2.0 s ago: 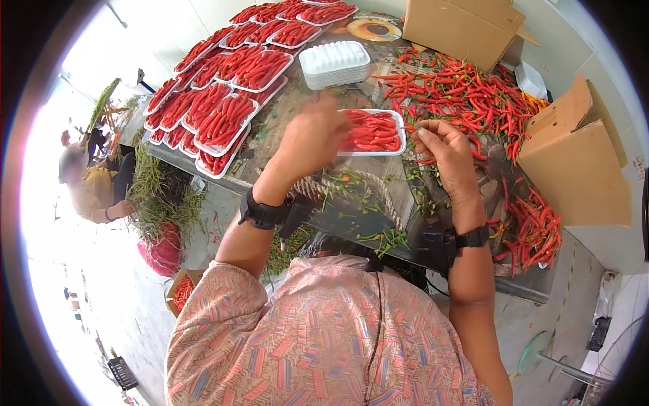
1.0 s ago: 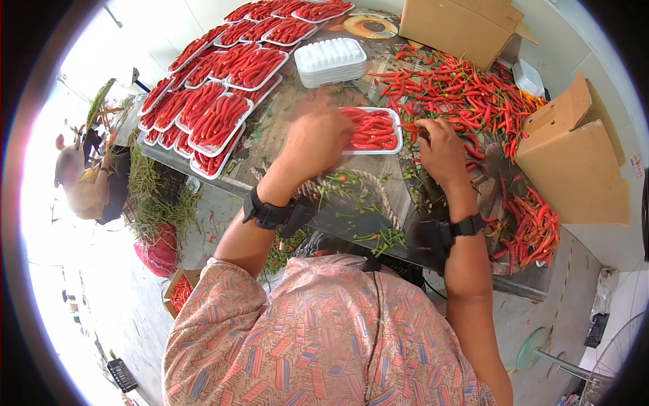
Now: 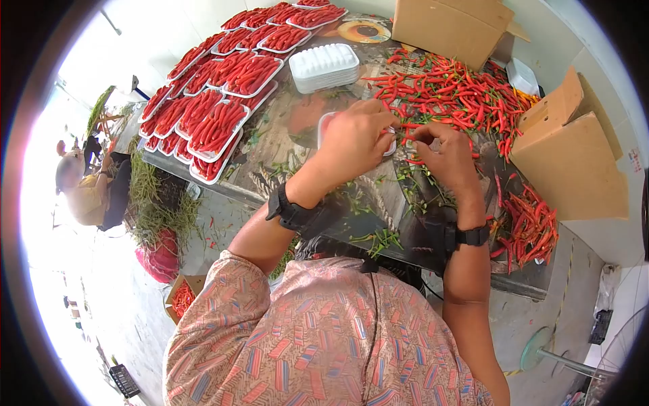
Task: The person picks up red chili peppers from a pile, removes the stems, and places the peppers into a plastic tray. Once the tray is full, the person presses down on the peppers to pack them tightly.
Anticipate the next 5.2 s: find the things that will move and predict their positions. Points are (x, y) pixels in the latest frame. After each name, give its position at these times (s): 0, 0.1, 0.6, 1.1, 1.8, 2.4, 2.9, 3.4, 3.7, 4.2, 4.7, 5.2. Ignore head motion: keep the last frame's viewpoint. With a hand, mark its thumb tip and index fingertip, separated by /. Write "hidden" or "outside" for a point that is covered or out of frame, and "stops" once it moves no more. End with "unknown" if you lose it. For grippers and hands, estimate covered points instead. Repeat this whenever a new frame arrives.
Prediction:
red chili pepper: (408, 133) (409, 134) (414, 136) (403, 136) (370, 131) (364, 129) hidden hidden hidden hidden hidden hidden
red chili pepper: hidden hidden hidden hidden hidden hidden hidden (409, 126) (416, 143) (415, 142) hidden hidden
left hand: (392, 135)/(393, 130) (391, 138)/(392, 133) (381, 143)/(371, 140) (390, 148)/(386, 132) (338, 149)/(342, 136) (345, 139)/(348, 138) (346, 139)/(350, 138) (358, 169)/(360, 163) (360, 176)/(361, 170) (400, 151)/(402, 140) (375, 116)/(375, 114) (366, 116)/(371, 112)
right hand: (417, 143)/(417, 135) (416, 144)/(415, 136) (412, 145)/(413, 139) (399, 143)/(398, 136) (387, 136)/(384, 130) (378, 137)/(377, 131) (394, 128)/(391, 121) (412, 148)/(404, 138) (412, 149)/(412, 141) (427, 141)/(421, 134) (433, 117)/(440, 120) (383, 127)/(382, 117)

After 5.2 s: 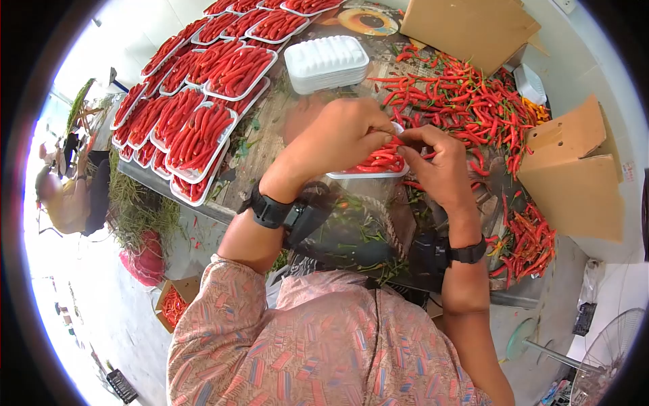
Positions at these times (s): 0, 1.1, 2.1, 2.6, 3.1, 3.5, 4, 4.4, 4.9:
curved red chili pepper: (477, 186) (477, 186) (477, 186) (474, 171) (418, 134) (418, 129) (422, 128) (434, 126) (383, 141)
left hand: (385, 137)/(390, 131) (365, 146)/(365, 140) (367, 145)/(366, 139) (369, 136)/(369, 131) (392, 135)/(396, 125) (392, 144)/(392, 133) (392, 142)/(388, 139) (385, 146)/(378, 148) (377, 134)/(378, 130)
right hand: (402, 149)/(401, 136) (402, 149)/(398, 139) (416, 145)/(412, 137) (473, 174)/(478, 168) (426, 128)/(418, 120) (424, 125)/(417, 117) (424, 130)/(417, 121) (436, 129)/(434, 116) (395, 143)/(392, 129)

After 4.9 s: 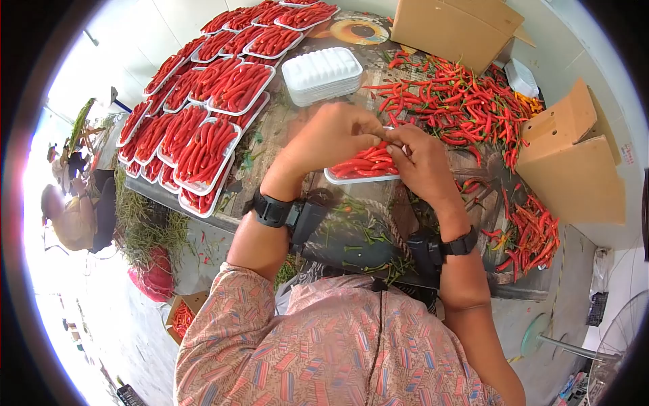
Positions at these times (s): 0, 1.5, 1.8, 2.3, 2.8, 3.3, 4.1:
long red chili pepper: hidden hidden hidden (429, 159) (430, 129) (411, 126) (377, 135)
left hand: (375, 139)/(375, 135) (363, 146)/(366, 142) (362, 143)/(368, 135) (366, 140)/(369, 134) (380, 136)/(382, 132) (386, 142)/(385, 130) (356, 141)/(357, 135)
right hand: (391, 146)/(388, 133) (393, 146)/(389, 139) (411, 138)/(408, 130) (434, 162)/(430, 151) (442, 123)/(436, 116) (416, 126)/(410, 118) (392, 142)/(391, 134)

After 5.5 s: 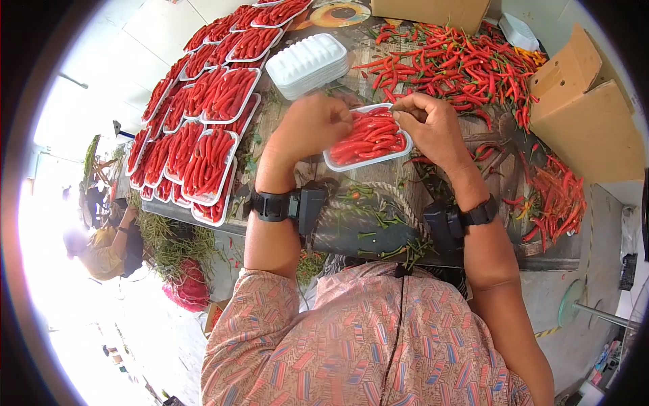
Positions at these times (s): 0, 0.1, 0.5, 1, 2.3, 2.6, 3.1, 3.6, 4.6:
red chili pepper: hidden hidden hidden hidden (411, 105) (379, 116) (376, 112) (374, 113) hidden
left hand: (344, 129)/(342, 126) (346, 127)/(342, 124) (346, 132)/(342, 125) (344, 127)/(343, 121) (347, 120)/(345, 115) (371, 121)/(372, 109) (356, 111)/(359, 105) (353, 112)/(359, 105) (337, 135)/(337, 128)
right hand: (395, 115)/(394, 109) (394, 115)/(395, 109) (402, 111)/(400, 107) (413, 103)/(410, 99) (423, 98)/(417, 90) (392, 126)/(386, 124) (394, 122)/(385, 116) (397, 115)/(391, 109) (388, 131)/(382, 123)

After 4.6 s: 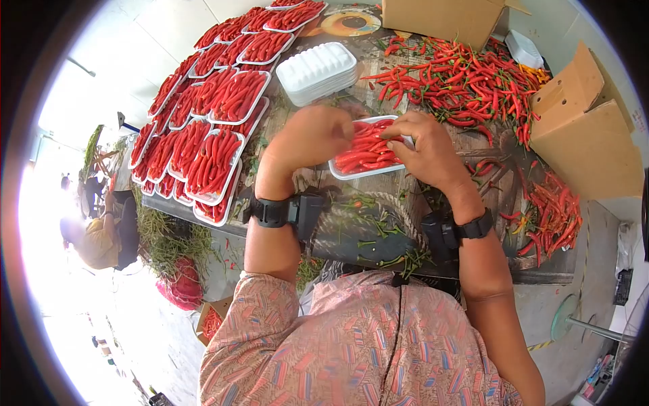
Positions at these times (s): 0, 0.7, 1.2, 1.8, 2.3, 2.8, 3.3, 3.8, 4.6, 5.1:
curved red chili pepper: hidden hidden (429, 121) (429, 128) (409, 103) (394, 120) (383, 123) (378, 130) stops
left hand: (344, 144)/(344, 137) (346, 142)/(346, 140) (348, 132)/(344, 129) (353, 131)/(350, 128) (385, 128)/(382, 123) (377, 129)/(374, 131) (354, 112)/(357, 109) (360, 125)/(362, 120) (360, 130)/(363, 126) (360, 131)/(365, 126)
right hand: (393, 143)/(387, 135) (393, 144)/(385, 136) (446, 123)/(444, 110) (430, 131)/(433, 126) (413, 117)/(409, 103) (393, 125)/(396, 115) (403, 127)/(402, 116) (393, 130)/(391, 122) (397, 129)/(387, 122) (402, 127)/(390, 122)

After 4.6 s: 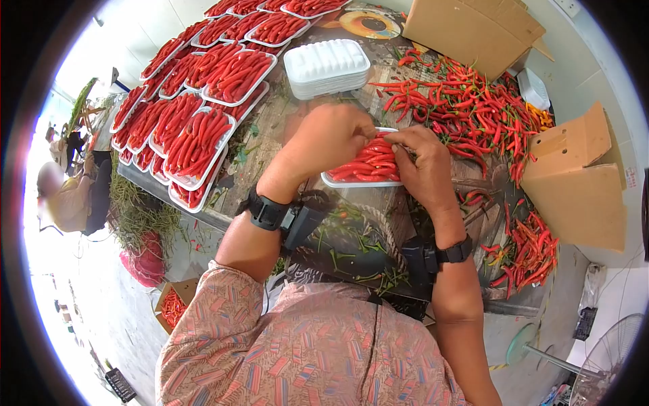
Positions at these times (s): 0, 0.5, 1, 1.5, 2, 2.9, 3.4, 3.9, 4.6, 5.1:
long red chili pepper: hidden hidden hidden (454, 155) (428, 143) (416, 147) (391, 142) (383, 143) stops
left hand: (361, 138)/(365, 135) (360, 140)/(367, 135) (368, 138)/(368, 135) (362, 138)/(366, 132) (385, 141)/(383, 134) (390, 142)/(384, 139) (371, 145)/(381, 134) (343, 138)/(347, 130) (348, 144)/(351, 137) (352, 143)/(355, 137)
right hand: (400, 145)/(391, 137) (405, 145)/(394, 137) (427, 140)/(418, 130) (456, 159)/(461, 150) (429, 150)/(433, 138) (418, 153)/(416, 139) (405, 154)/(404, 142) (410, 151)/(409, 140) (402, 156)/(394, 137) (397, 164)/(386, 140)

